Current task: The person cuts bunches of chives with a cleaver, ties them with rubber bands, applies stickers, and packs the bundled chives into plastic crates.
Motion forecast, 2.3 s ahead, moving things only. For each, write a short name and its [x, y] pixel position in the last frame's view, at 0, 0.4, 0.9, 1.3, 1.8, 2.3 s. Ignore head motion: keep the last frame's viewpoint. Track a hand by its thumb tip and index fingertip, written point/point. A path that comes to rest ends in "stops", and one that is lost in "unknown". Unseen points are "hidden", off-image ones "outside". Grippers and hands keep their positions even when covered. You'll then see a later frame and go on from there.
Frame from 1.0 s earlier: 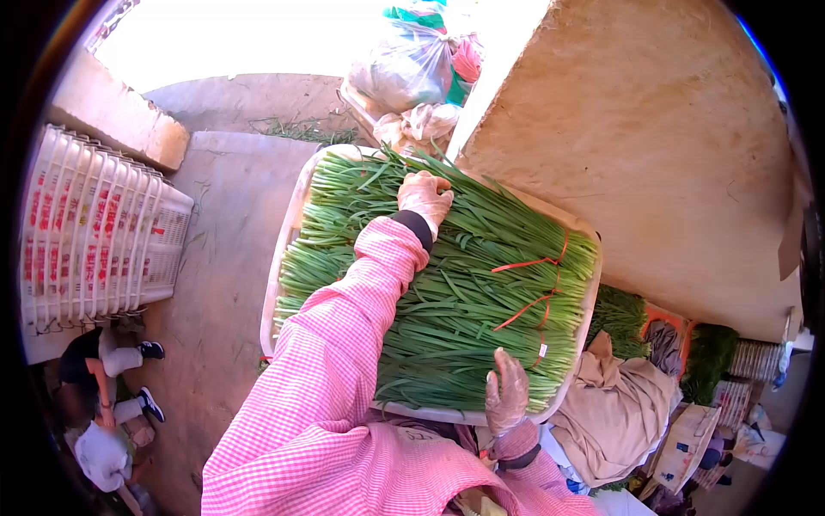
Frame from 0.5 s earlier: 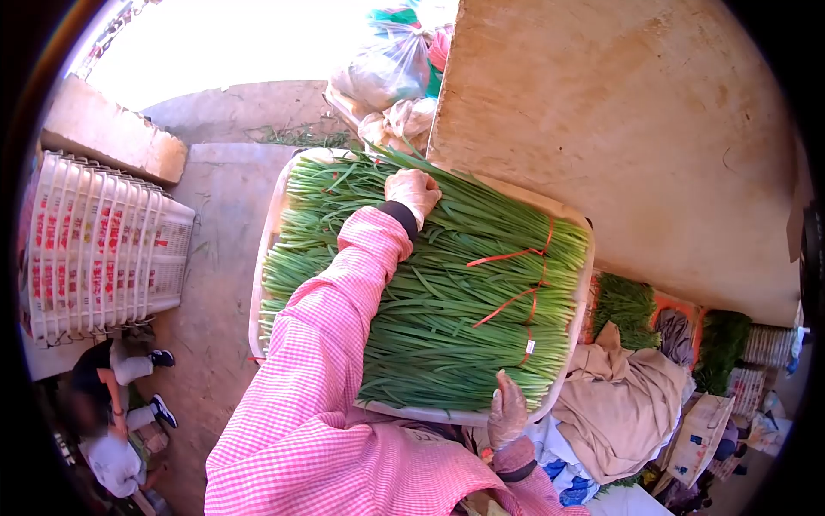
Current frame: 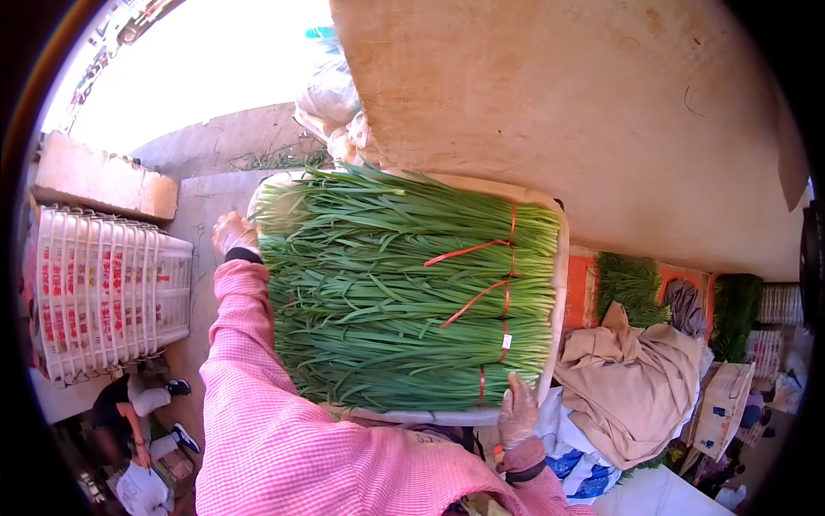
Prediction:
left hand: [242, 218]/[236, 221] [168, 284]/[143, 283] [401, 200]/[401, 176] [377, 211]/[379, 188] [373, 213]/[376, 189] [345, 222]/[348, 196]
right hand: [509, 393]/[514, 375] [522, 380]/[533, 359] [538, 238]/[547, 211] [501, 217]/[509, 204] [268, 352]/[275, 340] [451, 484]/[454, 480]

